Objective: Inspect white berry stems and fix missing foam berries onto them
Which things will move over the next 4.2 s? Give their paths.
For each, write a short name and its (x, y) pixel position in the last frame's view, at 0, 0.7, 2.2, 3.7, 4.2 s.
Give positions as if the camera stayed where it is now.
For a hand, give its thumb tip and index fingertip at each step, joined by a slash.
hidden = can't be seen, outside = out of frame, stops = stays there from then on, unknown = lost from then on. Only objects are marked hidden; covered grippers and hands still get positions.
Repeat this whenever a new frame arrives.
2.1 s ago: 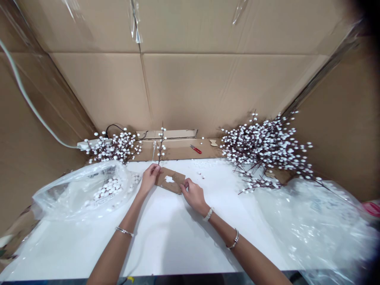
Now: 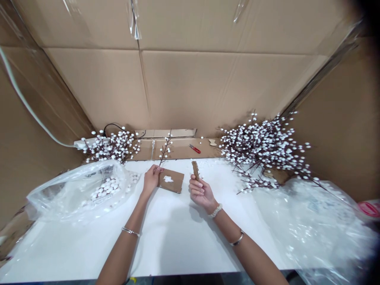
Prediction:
brown stem with white berries: (165, 150) (166, 148) (166, 148) (155, 120) (160, 96)
narrow cardboard glue strip: (196, 170) (192, 170) (182, 179) (183, 134) (178, 116)
left hand: (160, 167)/(161, 171) (160, 167)/(161, 170) (160, 168)/(161, 171) (160, 143)/(161, 146) (168, 129)/(169, 132)
right hand: (194, 178)/(193, 178) (195, 162)/(194, 163) (179, 193)/(179, 189) (187, 143)/(186, 146) (177, 132)/(178, 132)

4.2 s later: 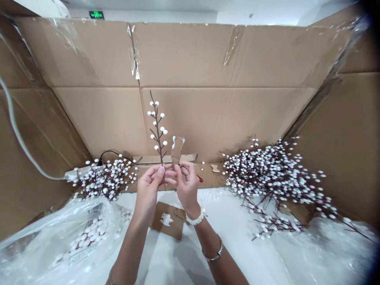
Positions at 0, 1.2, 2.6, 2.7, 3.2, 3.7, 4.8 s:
brown stem with white berries: (158, 131) (162, 132) (168, 134) (173, 136) (188, 141) (188, 141) (186, 144)
narrow cardboard glue strip: (177, 150) (176, 154) (198, 145) (200, 145) (202, 144) (201, 145) (218, 141)
left hand: (166, 167)/(167, 167) (169, 168)/(171, 169) (171, 170)/(170, 171) (173, 171)/(172, 174) (180, 176)/(179, 180) (180, 176)/(179, 179) (173, 176)/(174, 179)
right hand: (177, 168)/(178, 166) (174, 173)/(178, 168) (192, 164)/(195, 163) (194, 163)/(197, 161) (193, 161)/(196, 163) (193, 162)/(196, 164) (210, 158)/(212, 160)

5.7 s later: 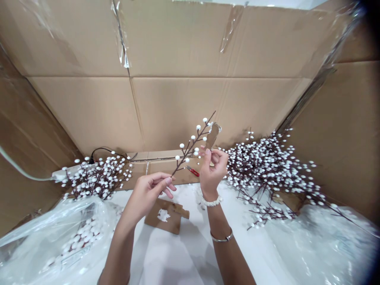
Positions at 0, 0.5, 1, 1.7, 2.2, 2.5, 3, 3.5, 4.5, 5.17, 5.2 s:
brown stem with white berries: (192, 146) (187, 146) (192, 157) (192, 157) (185, 151) (172, 148) (157, 171) (158, 176) (172, 153) (176, 147) (177, 147)
narrow cardboard glue strip: (213, 136) (224, 135) (225, 135) (224, 135) (222, 135) (212, 139) (182, 208) (181, 211) stops
left hand: (174, 178)/(175, 183) (168, 177)/(169, 182) (166, 184)/(167, 194) (165, 184)/(167, 194) (162, 180)/(164, 186) (152, 178)/(154, 182) (140, 206)/(142, 207) (143, 212)/(145, 213) (88, 225)/(91, 225) (87, 221)/(91, 217) (86, 220)/(89, 215)
right hand: (207, 152)/(209, 152) (216, 150)/(217, 153) (217, 149)/(219, 152) (216, 149)/(219, 152) (215, 149)/(216, 152) (210, 151)/(211, 155) (191, 207)/(191, 212) (192, 209)/(192, 210) (166, 179)/(163, 181) (171, 173)/(166, 176) (171, 173)/(166, 176)

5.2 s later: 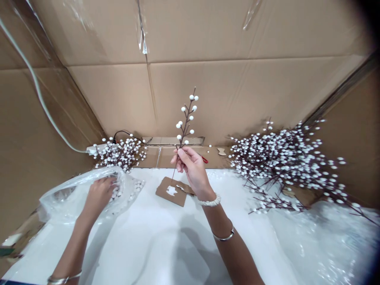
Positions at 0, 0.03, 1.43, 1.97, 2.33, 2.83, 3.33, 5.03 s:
brown stem with white berries: (185, 128) (186, 128) (190, 122) (187, 125) (185, 125) (183, 125) (181, 124) (208, 129)
left hand: (113, 184)/(115, 183) (112, 183)/(114, 181) (175, 146)/(173, 142) (177, 148)/(175, 143) (178, 149)/(175, 145) (178, 149)/(174, 145) (179, 149)/(175, 146) (115, 183)/(114, 186)
right hand: (179, 149)/(175, 153) (179, 149)/(175, 152) (181, 151)/(183, 155) (181, 151)/(185, 157) (182, 151)/(184, 157) (181, 150)/(183, 156) (182, 150)/(182, 154) (202, 139)/(203, 138)

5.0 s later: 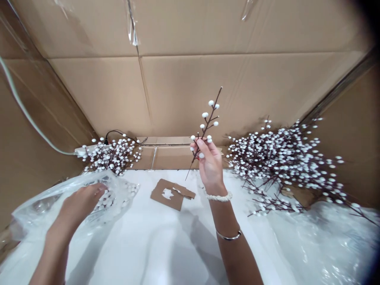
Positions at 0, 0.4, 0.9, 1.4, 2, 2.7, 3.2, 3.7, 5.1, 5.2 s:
brown stem with white berries: (205, 129) (201, 129) (178, 142) (177, 143) (175, 142) (176, 142) (178, 142) (182, 142) (202, 150) (200, 150)
white foam berry: hidden hidden (115, 173) (164, 147) (167, 148) (169, 148) (170, 149) (174, 144) hidden hidden
left hand: (104, 189)/(103, 192) (106, 190)/(107, 193) (117, 173)/(112, 166) (163, 147)/(162, 144) (166, 149)/(164, 146) (169, 150)/(166, 148) (171, 150)/(169, 148) (175, 154)/(173, 147) (130, 177)/(130, 179) (107, 183)/(106, 188)
right hand: (199, 140)/(199, 139) (194, 141)/(194, 140) (177, 149)/(175, 148) (175, 153)/(176, 154) (174, 152)/(175, 156) (174, 153)/(177, 157) (175, 151)/(177, 156) (180, 148)/(177, 145) (205, 140)/(206, 139) (203, 141)/(205, 140)

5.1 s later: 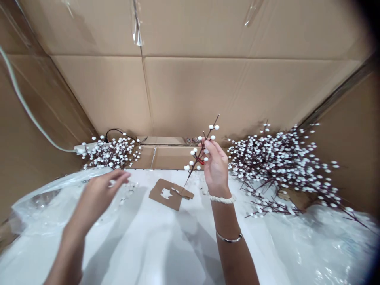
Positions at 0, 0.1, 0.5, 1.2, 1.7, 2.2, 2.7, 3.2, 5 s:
brown stem with white berries: (202, 150) (200, 150) (197, 154) (181, 158) (177, 163) (179, 162) (179, 163) (179, 162) (193, 166)
white foam berry: hidden hidden hidden (147, 150) (165, 145) (168, 146) (169, 147) (170, 148) hidden
left hand: (129, 176)/(130, 178) (106, 181)/(105, 186) (106, 188)/(107, 189) (148, 151)/(146, 145) (166, 147)/(162, 141) (168, 149)/(166, 143) (170, 148)/(167, 144) (172, 151)/(168, 146) unknown
right hand: (205, 141)/(206, 140) (204, 142)/(205, 141) (197, 143)/(197, 143) (179, 150)/(177, 152) (173, 154)/(174, 158) (174, 155)/(174, 157) (174, 154)/(174, 159) (174, 155)/(173, 158) (202, 147)/(197, 150)

